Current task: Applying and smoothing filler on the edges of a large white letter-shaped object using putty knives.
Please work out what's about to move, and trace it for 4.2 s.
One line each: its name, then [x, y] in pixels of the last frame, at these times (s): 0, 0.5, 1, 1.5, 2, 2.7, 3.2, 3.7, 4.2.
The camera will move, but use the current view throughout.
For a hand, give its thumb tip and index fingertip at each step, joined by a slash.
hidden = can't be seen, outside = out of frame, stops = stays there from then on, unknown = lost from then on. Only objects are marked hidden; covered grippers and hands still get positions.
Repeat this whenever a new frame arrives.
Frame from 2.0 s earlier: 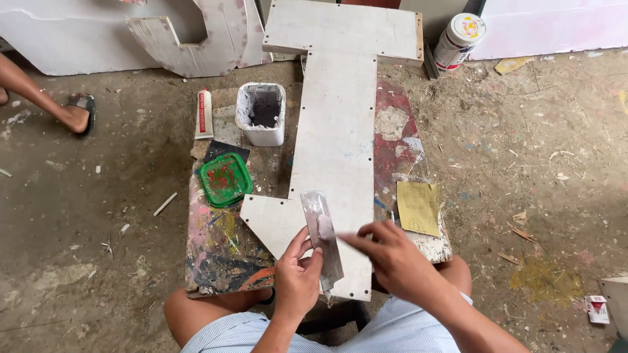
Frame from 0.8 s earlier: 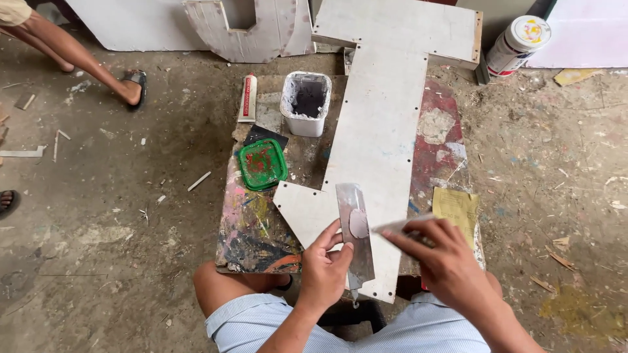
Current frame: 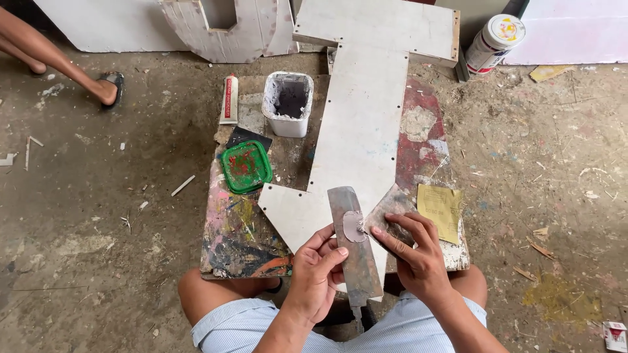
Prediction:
long narrow metal putty blade: [354, 242] [350, 221] [363, 224] [343, 216] [347, 226] [340, 213] [361, 227] [380, 266] hidden
wide rectangular metal scraper: [394, 218] [416, 215] [413, 225] [404, 255] [409, 274] [381, 242] [392, 243] [395, 241] [422, 193]
left hand: [345, 248]/[345, 223] [345, 236]/[334, 213] [363, 241]/[352, 224] [343, 232]/[331, 223] [342, 235]/[331, 217] [349, 235]/[346, 215] [366, 252]/[370, 226] [391, 263]/[393, 236] [395, 302]/[407, 294]
right hand: [407, 246]/[377, 230] [424, 230]/[427, 208] [420, 239]/[418, 206] [408, 250]/[393, 242] [410, 233]/[398, 247] [390, 228]/[397, 213] [397, 227]/[406, 212] [409, 216]/[391, 218] [444, 166]/[426, 173]

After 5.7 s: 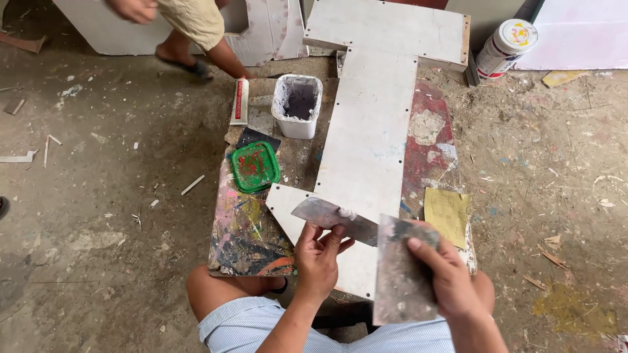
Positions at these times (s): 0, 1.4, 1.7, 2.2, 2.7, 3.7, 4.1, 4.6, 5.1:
long narrow metal putty blade: [339, 220] [269, 233] [275, 231] [271, 231] [257, 235] [262, 234] stops
wide rectangular metal scraper: [405, 271] [315, 208] [283, 185] [277, 186] [277, 193] [283, 185] [277, 191] [281, 196] [285, 177]
left hand: [340, 230]/[337, 217] [267, 234]/[268, 223] [271, 231]/[272, 219] [268, 233]/[269, 223] [255, 233]/[256, 226] stops
right hand: [413, 244]/[405, 228] [321, 219]/[309, 201] [285, 193]/[281, 184] [282, 190]/[278, 185] [288, 201]/[277, 194] [288, 189]/[282, 185] [285, 198]/[277, 191] [294, 201]/[279, 199] [286, 181]/[272, 182]

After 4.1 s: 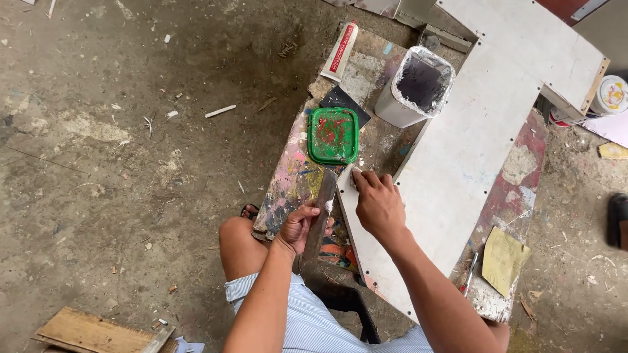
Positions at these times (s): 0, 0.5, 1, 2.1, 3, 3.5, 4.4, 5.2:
wide rectangular metal scraper: [358, 178] [360, 184] [376, 169] [386, 155] [382, 154] [397, 159] [383, 154] [381, 159]
right hand: [367, 191]/[355, 177] [375, 198]/[354, 186] [375, 173]/[358, 168] [378, 181]/[360, 183] [372, 175]/[355, 178] [383, 179]/[364, 180] [371, 171]/[354, 173] [384, 161]/[371, 145]

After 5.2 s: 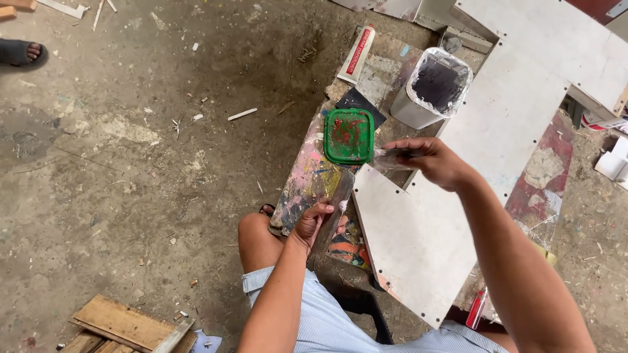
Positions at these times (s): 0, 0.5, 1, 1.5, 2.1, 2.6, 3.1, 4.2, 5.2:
long narrow metal putty blade: [334, 212] [345, 212] [425, 267] [436, 276] [446, 272] [438, 263] [444, 268] [339, 210] [338, 208]
wide rectangular metal scraper: [394, 159] [467, 224] [472, 259] [474, 294] [571, 283] [532, 304] [471, 330] [416, 202] [413, 197]
left hand: [334, 210]/[339, 203] [339, 213]/[339, 211] [419, 261]/[413, 273] [432, 270]/[414, 288] [433, 268]/[429, 286] [431, 268]/[432, 266] [447, 281]/[455, 277] [329, 199]/[333, 197] [330, 199]/[335, 191]
right hand: [398, 161]/[385, 145] [488, 229]/[484, 207] [502, 272]/[488, 251] [480, 290]/[470, 300] outside/[606, 261] [546, 298]/[530, 267] [494, 302]/[481, 275] [420, 211]/[408, 197] [423, 208]/[409, 192]

